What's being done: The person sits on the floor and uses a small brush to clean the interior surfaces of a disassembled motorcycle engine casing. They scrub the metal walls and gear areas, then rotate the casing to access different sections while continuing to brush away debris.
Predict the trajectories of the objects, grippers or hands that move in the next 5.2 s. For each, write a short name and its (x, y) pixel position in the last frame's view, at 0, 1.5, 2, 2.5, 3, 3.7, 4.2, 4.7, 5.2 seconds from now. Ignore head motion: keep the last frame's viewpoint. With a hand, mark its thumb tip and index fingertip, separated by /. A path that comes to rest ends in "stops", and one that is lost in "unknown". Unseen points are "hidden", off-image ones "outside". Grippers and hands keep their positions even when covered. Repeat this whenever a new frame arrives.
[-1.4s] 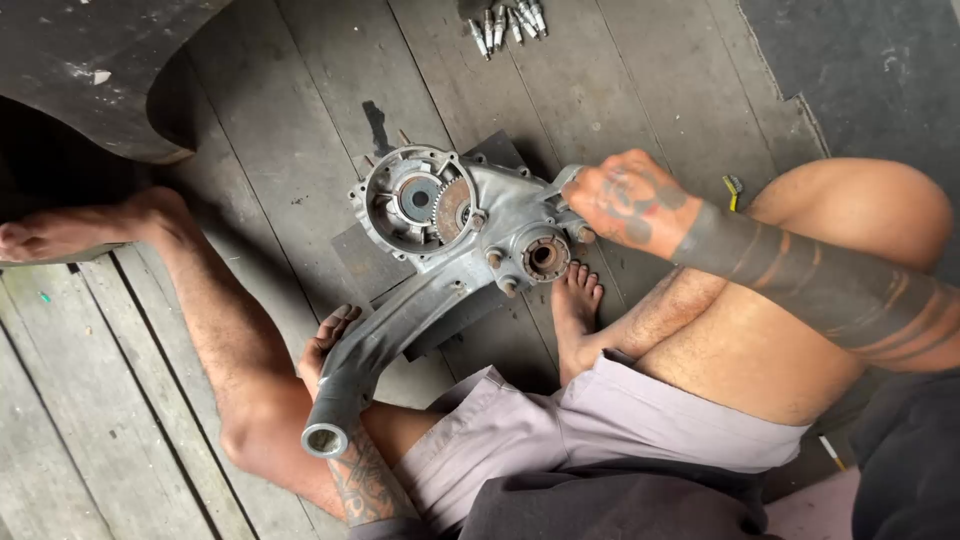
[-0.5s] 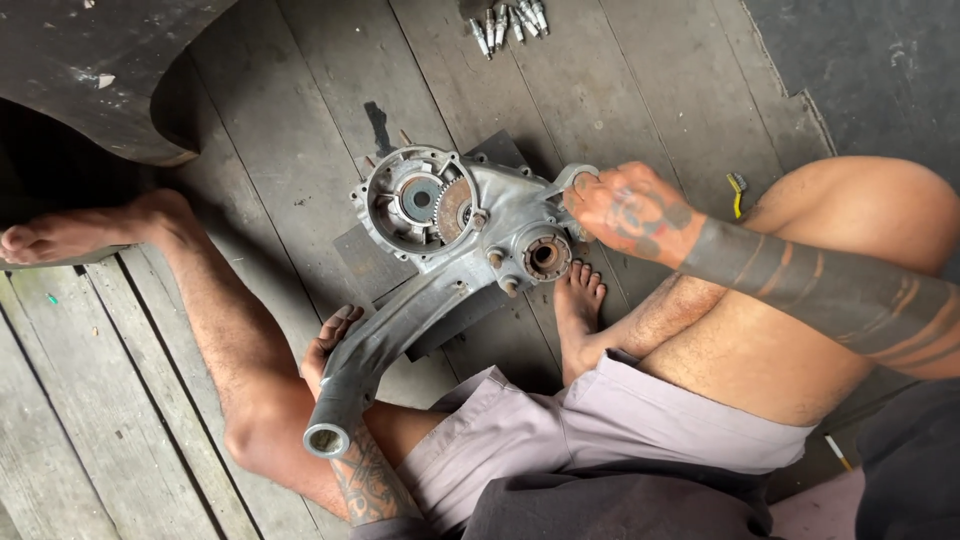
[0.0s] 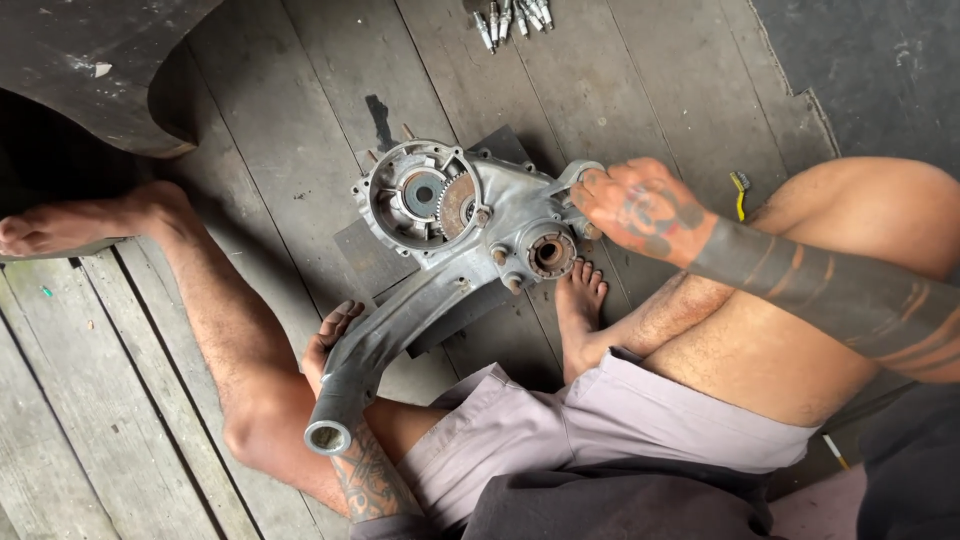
left hand: (331, 341)/(346, 306) (354, 339)/(348, 331) (327, 343)/(342, 310) (329, 341)/(343, 307) (365, 334)/(350, 339) (364, 338)/(349, 344) (365, 339)/(345, 345) (366, 339)/(347, 343) (358, 338)/(345, 346)
right hand: (591, 198)/(601, 209) (594, 201)/(608, 204) (602, 213)/(591, 207) (573, 191)/(588, 208) (565, 209)/(587, 205) (583, 197)/(570, 191) (592, 212)/(609, 227) (591, 205)/(607, 204) (592, 203)/(601, 203)

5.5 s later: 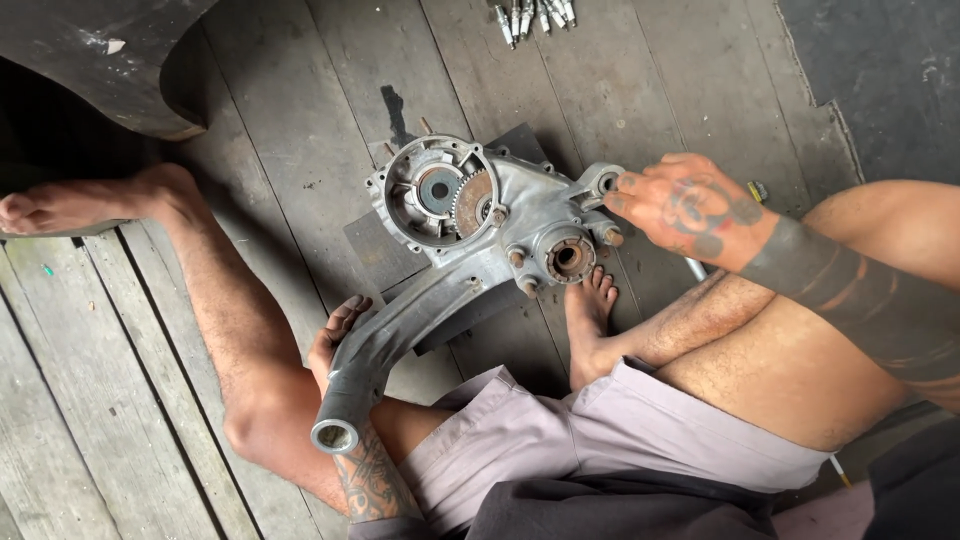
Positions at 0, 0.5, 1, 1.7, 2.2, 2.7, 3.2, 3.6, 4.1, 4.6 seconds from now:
left hand: (330, 335)/(347, 300) (368, 328)/(351, 333) (366, 330)/(350, 333) (342, 333)/(336, 318) (360, 334)/(349, 323) (335, 332)/(346, 298) (329, 330)/(343, 295) stops
right hand: (627, 212)/(623, 207) (620, 205)/(627, 205) (619, 210)/(617, 205) (624, 197)/(627, 197) (623, 194)/(627, 201) (611, 175)/(620, 190) (614, 177)/(615, 195) (620, 181)/(631, 203) (627, 186)/(650, 207) (638, 172)/(641, 183)

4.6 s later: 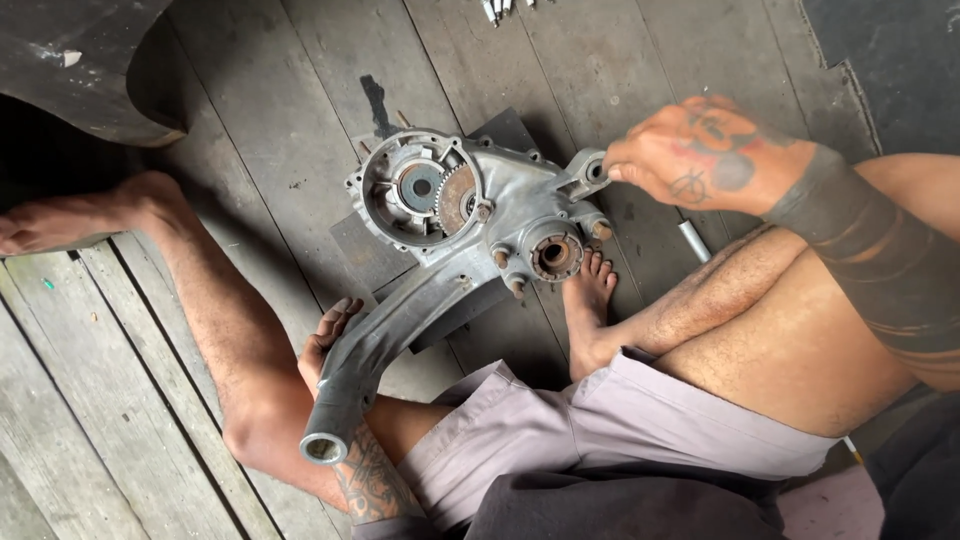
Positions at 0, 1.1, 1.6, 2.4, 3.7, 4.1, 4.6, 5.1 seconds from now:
left hand: (329, 341)/(342, 307) (339, 337)/(339, 331) (330, 343)/(341, 307) (328, 341)/(343, 305) (329, 340)/(346, 301) (329, 341)/(345, 303) (364, 337)/(350, 336) (368, 338)/(352, 339)
right hand: (623, 169)/(628, 179) (616, 168)/(619, 179) (611, 171)/(604, 172) (605, 199)/(618, 200) (603, 194)/(625, 196) (616, 197)/(627, 205) (580, 196)/(573, 185) (562, 195)/(583, 188)

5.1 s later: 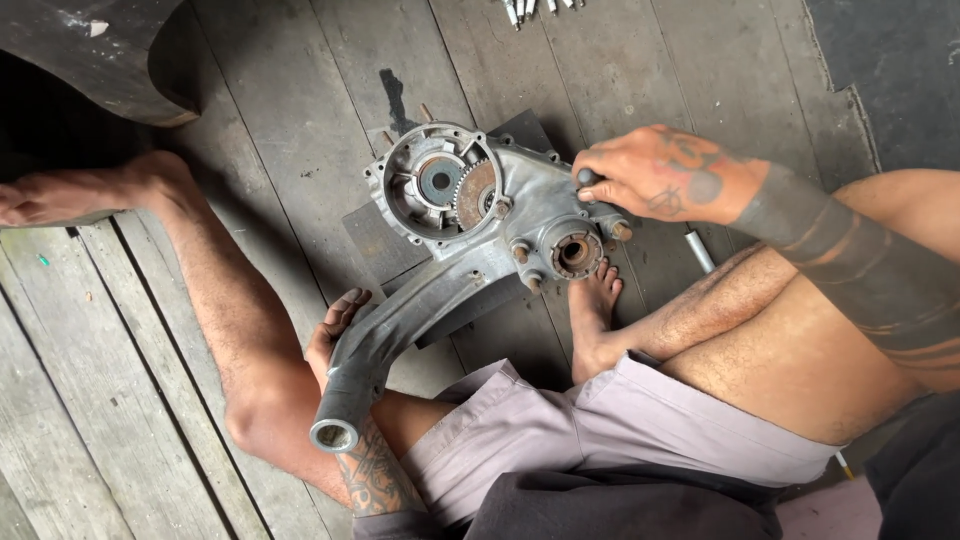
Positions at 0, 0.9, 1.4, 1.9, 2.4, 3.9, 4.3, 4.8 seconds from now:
small dark-handled cleaning tool: (585, 180) (580, 178) (607, 186) (596, 187) (611, 209) (639, 197) (630, 216) (635, 197)
right hand: (582, 194)/(602, 189) (586, 192)/(580, 173) (607, 199)/(588, 184) (593, 201)/(587, 190) (614, 214)/(601, 218) (658, 207)/(619, 211) (651, 212)/(604, 225) (635, 203)/(615, 221)

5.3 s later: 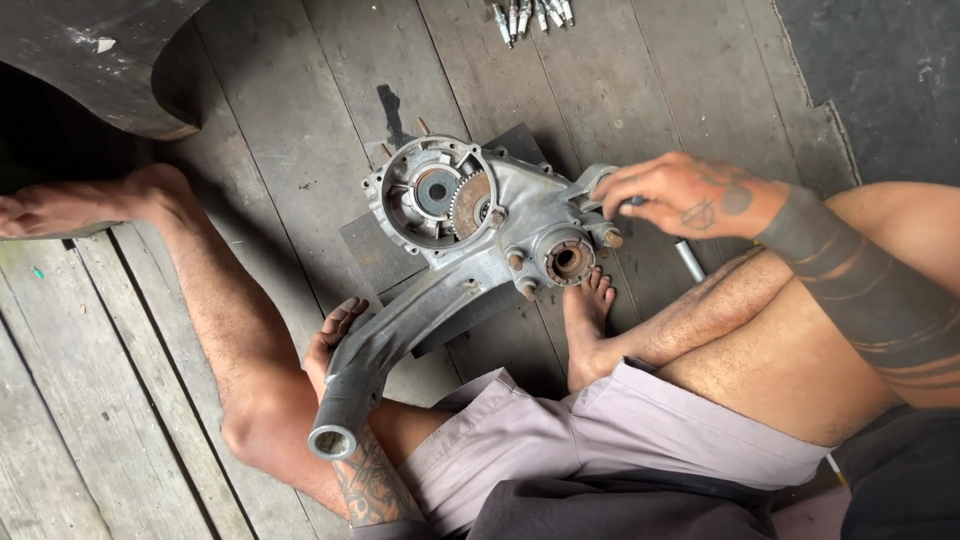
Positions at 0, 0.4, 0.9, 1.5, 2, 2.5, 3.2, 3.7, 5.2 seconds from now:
small dark-handled cleaning tool: (629, 201) (611, 192) (590, 190) (589, 198) (598, 193) (595, 188) (607, 194) (603, 184) (588, 189)
left hand: (366, 334)/(352, 336) (354, 339)/(348, 328) (367, 332)/(352, 335) (367, 337)/(353, 338) (366, 336)/(356, 337) (364, 337)/(353, 337) (330, 343)/(344, 306) (333, 343)/(343, 309) (343, 339)/(343, 313)
right hand: (628, 205)/(610, 224) (612, 204)/(600, 202) (590, 205)/(588, 196) (583, 209)/(579, 203) (587, 202)/(593, 192) (589, 199)/(594, 193) (599, 202)/(597, 198) (596, 199)/(594, 193) (588, 202)/(582, 195)

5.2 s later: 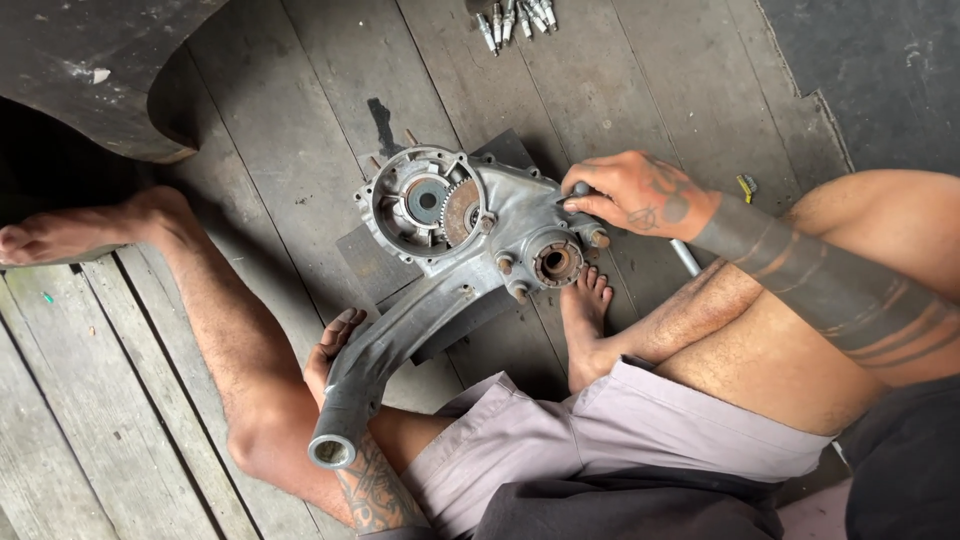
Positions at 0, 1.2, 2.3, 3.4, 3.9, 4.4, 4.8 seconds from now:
gray metal engine casing: (471, 251) (470, 251) (468, 250) (472, 261) (483, 256) (445, 213) (451, 256)
small dark-handled cleaning tool: (576, 191) (578, 198) (587, 196) (630, 211) (627, 209) (617, 126) (612, 160)
left hand: (343, 348)/(341, 322) (347, 348)/(340, 333) (350, 345)/(340, 340) (351, 328)/(385, 351) (355, 339)/(375, 348) (353, 340)/(305, 304) (311, 321)/(288, 305)
right hand: (577, 203)/(570, 196) (563, 210)/(566, 203) (576, 207)/(572, 202) (568, 172)/(574, 201) (568, 176)/(578, 181) (591, 159)/(593, 136) (596, 195)/(603, 156)

